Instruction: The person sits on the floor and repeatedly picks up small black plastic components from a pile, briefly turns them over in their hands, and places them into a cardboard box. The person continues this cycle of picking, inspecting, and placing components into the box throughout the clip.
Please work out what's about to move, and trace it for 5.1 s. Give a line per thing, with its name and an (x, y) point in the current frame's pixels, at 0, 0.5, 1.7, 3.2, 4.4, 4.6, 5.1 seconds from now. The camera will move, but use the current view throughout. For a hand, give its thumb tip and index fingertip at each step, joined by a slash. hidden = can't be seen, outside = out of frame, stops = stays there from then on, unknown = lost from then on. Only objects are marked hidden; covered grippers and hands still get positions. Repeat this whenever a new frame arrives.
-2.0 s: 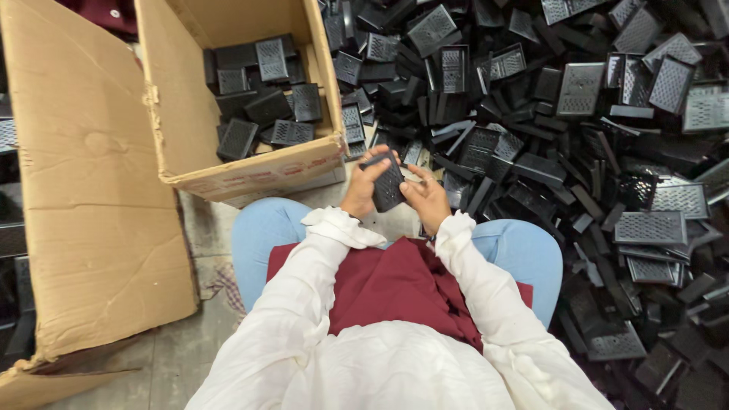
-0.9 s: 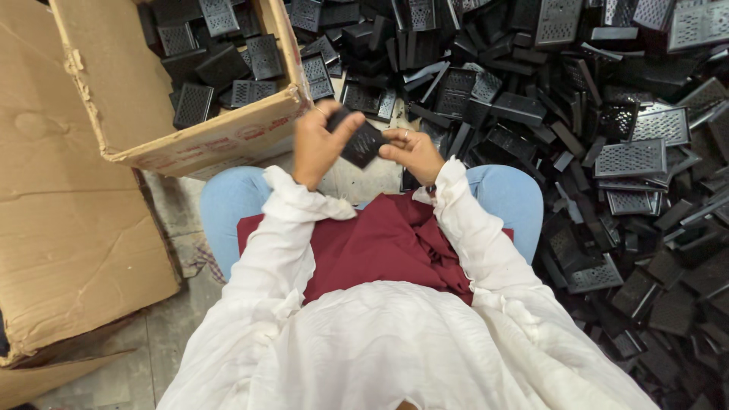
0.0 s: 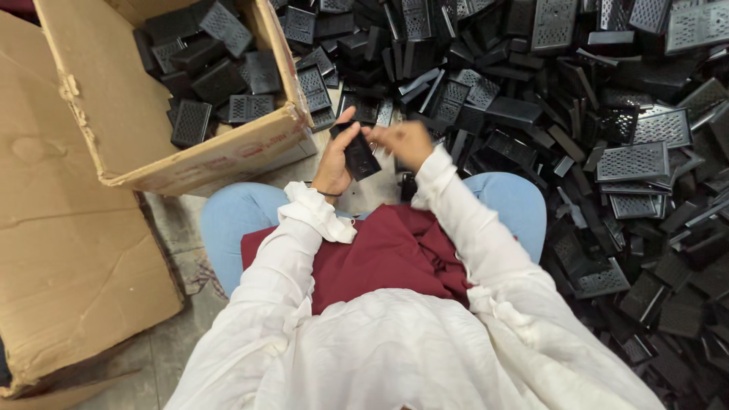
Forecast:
black perforated plastic tray: hidden hidden hidden (405, 121) (347, 171) stops
left hand: (356, 129)/(355, 110) (368, 139)/(367, 127) (324, 114)/(363, 113) (372, 145)/(361, 143) (350, 159)/(347, 140) (350, 160)/(347, 141) (359, 157)/(353, 144)
right hand: (378, 127)/(383, 131) (428, 80)/(440, 59) (360, 169)/(370, 140) (404, 142)/(411, 139) (561, 96)/(612, 87) (521, 99)/(601, 68) (461, 104)/(511, 56)

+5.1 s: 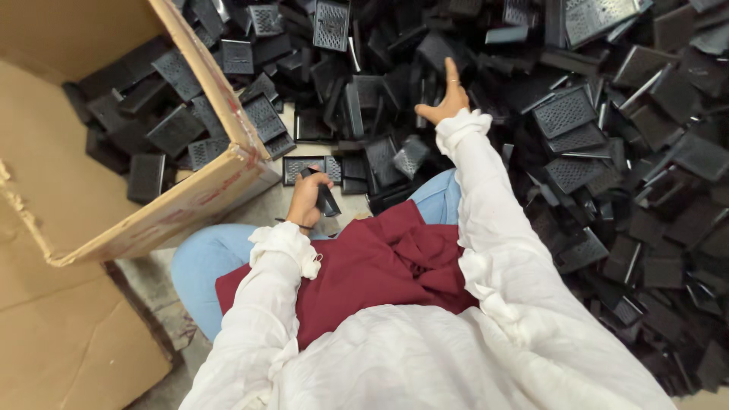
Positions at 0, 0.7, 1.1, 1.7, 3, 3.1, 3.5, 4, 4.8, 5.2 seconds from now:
black perforated plastic tray: (322, 194) (324, 190) (338, 199) (316, 169) (303, 167) (213, 109) hidden hidden hidden hidden
black plastic cover: hidden (425, 109) (357, 143) (337, 150) (308, 169) (219, 110) hidden hidden hidden hidden
black perforated plastic tray: hidden hidden hidden (335, 215) (335, 215) (335, 215) (335, 215) (346, 205) (308, 168) (307, 178)
black plastic cover: hidden hidden hidden hidden hidden hidden hidden hidden (327, 164) (315, 173)
left hand: (327, 175)/(319, 162) (319, 159)/(319, 156) (326, 150)/(347, 167) (282, 146)/(322, 134) (276, 141)/(266, 143) (190, 103)/(166, 109) (316, 174)/(313, 165) (339, 198)/(338, 184) (303, 158)/(299, 129) (277, 149)/(305, 129)
right hand: (415, 105)/(453, 50) (424, 109)/(428, 98) (378, 145)/(381, 139) (333, 185)/(343, 154) (349, 172)/(345, 156) (360, 154)/(366, 130) (392, 141)/(399, 117) (403, 130)/(418, 104) (323, 189)/(329, 158) (321, 191)/(323, 161)

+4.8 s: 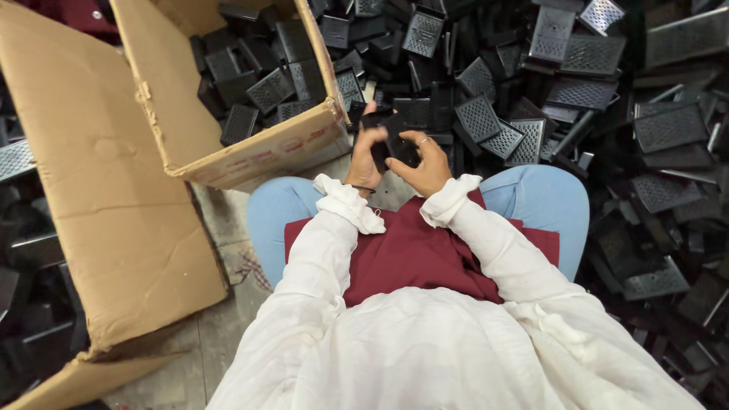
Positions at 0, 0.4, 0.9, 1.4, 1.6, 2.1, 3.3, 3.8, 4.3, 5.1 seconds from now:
black perforated plastic tray: (380, 139) (379, 148) (387, 136) (398, 145) (383, 89) hidden hidden hidden hidden hidden
black plastic cover: (400, 139) (385, 147) (391, 138) (402, 146) (387, 90) hidden hidden hidden hidden hidden
black perforated plastic tray: hidden hidden hidden hidden hidden hidden (397, 163) (398, 170) (398, 149) (400, 143)
black plastic cover: hidden hidden hidden hidden hidden hidden (449, 120) (411, 149) (405, 144) (404, 141)
left hand: (377, 131)/(378, 104) (355, 118)/(383, 105) (386, 123)/(386, 100) (402, 129)/(397, 127) (378, 99)/(353, 91) (401, 128)/(374, 113) (397, 119)/(409, 136) (392, 120)/(412, 128) (364, 115)/(401, 110) (373, 114)/(396, 109)
right hand: (390, 162)/(402, 134) (389, 163)/(396, 136) (407, 146)/(407, 130) (418, 152)/(418, 136) (433, 143)/(434, 132) (423, 114)/(430, 113) (453, 124)/(457, 118) (400, 153)/(412, 129) (394, 162)/(403, 134) (397, 168)/(411, 133)

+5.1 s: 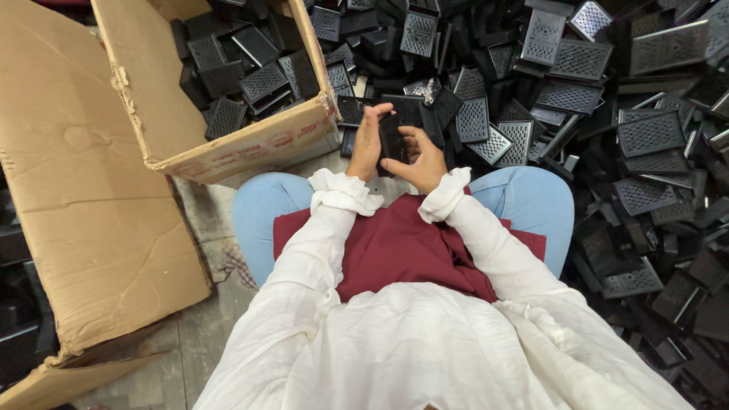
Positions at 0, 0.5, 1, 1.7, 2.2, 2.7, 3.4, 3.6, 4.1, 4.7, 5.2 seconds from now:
black perforated plastic tray: (390, 139) (386, 145) (387, 146) (389, 119) hidden hidden hidden hidden hidden hidden hidden
black plastic cover: (394, 138) (391, 142) (390, 147) (392, 121) hidden hidden hidden hidden hidden hidden hidden
black perforated plastic tray: hidden hidden hidden hidden hidden hidden (381, 161) (388, 155) (385, 155) (384, 131) hidden
black plastic cover: hidden hidden hidden hidden hidden hidden (386, 139) (410, 127) (389, 151) (388, 133) hidden
left hand: (363, 109)/(386, 104) (353, 106)/(389, 104) (386, 123)/(386, 108) (397, 131)/(388, 119) (398, 110)/(394, 99) (411, 123)/(414, 115) (381, 147)/(372, 118) (363, 118)/(388, 119) (359, 124)/(385, 117) (381, 129)/(383, 120) (286, 48)/(332, 49)
right hand: (387, 164)/(401, 129) (387, 162)/(394, 133) (386, 164)/(393, 135) (421, 136)/(421, 126) (422, 113)/(431, 93) (459, 147)/(477, 125) (387, 155)/(392, 131) (393, 150)/(401, 125) (380, 171)/(388, 144) (409, 147)/(411, 137) (382, 157)/(384, 138)

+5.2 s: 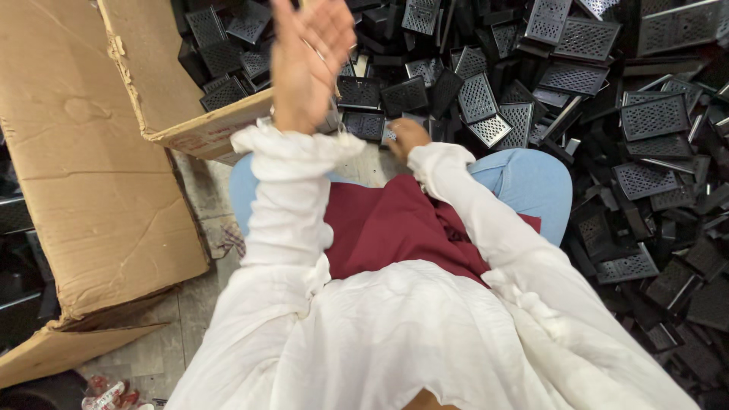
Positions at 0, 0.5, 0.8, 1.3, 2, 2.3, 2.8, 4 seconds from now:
black perforated plastic tray: (394, 133) (376, 136) (375, 131) (385, 147) (388, 145) (387, 138) (383, 134) hidden
black plastic cover: hidden hidden hidden (391, 119) (402, 128) (416, 118) (389, 128) hidden
left hand: (281, 17)/(329, 19) (373, 110)/(371, 111) (375, 114)/(366, 105) (372, 96)/(400, 116) (359, 96)/(396, 101) (350, 96)/(390, 99) (340, 95)/(383, 93) (272, 3)/(301, 2)
right hand: (381, 136)/(383, 118) (379, 138)/(379, 138) (442, 82)/(457, 56) (399, 139)/(396, 120) (393, 139)/(405, 123) (408, 127)/(418, 114) (383, 147)/(396, 123) (396, 115)/(400, 108)

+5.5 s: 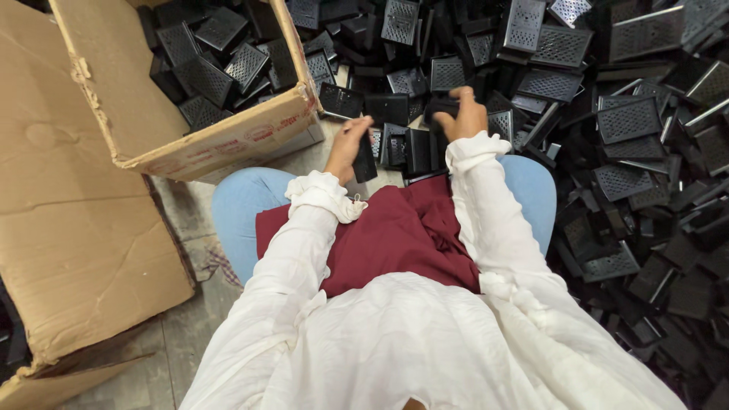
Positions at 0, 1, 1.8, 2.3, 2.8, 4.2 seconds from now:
black perforated plastic tray: (363, 157) (371, 166) (363, 141) (365, 140) (370, 142) hidden
black plastic cover: (443, 112) (407, 146) (369, 136) (369, 137) (374, 140) hidden
left hand: (368, 118)/(372, 121) (384, 128)/(389, 133) (326, 104)/(364, 102) (327, 105)/(362, 102) (351, 114)/(366, 105) (325, 92)/(335, 85)
right hand: (436, 117)/(450, 97) (402, 131)/(406, 112) (363, 156)/(373, 125) (362, 156)/(371, 130) (362, 158)/(373, 129) (370, 154)/(371, 130)

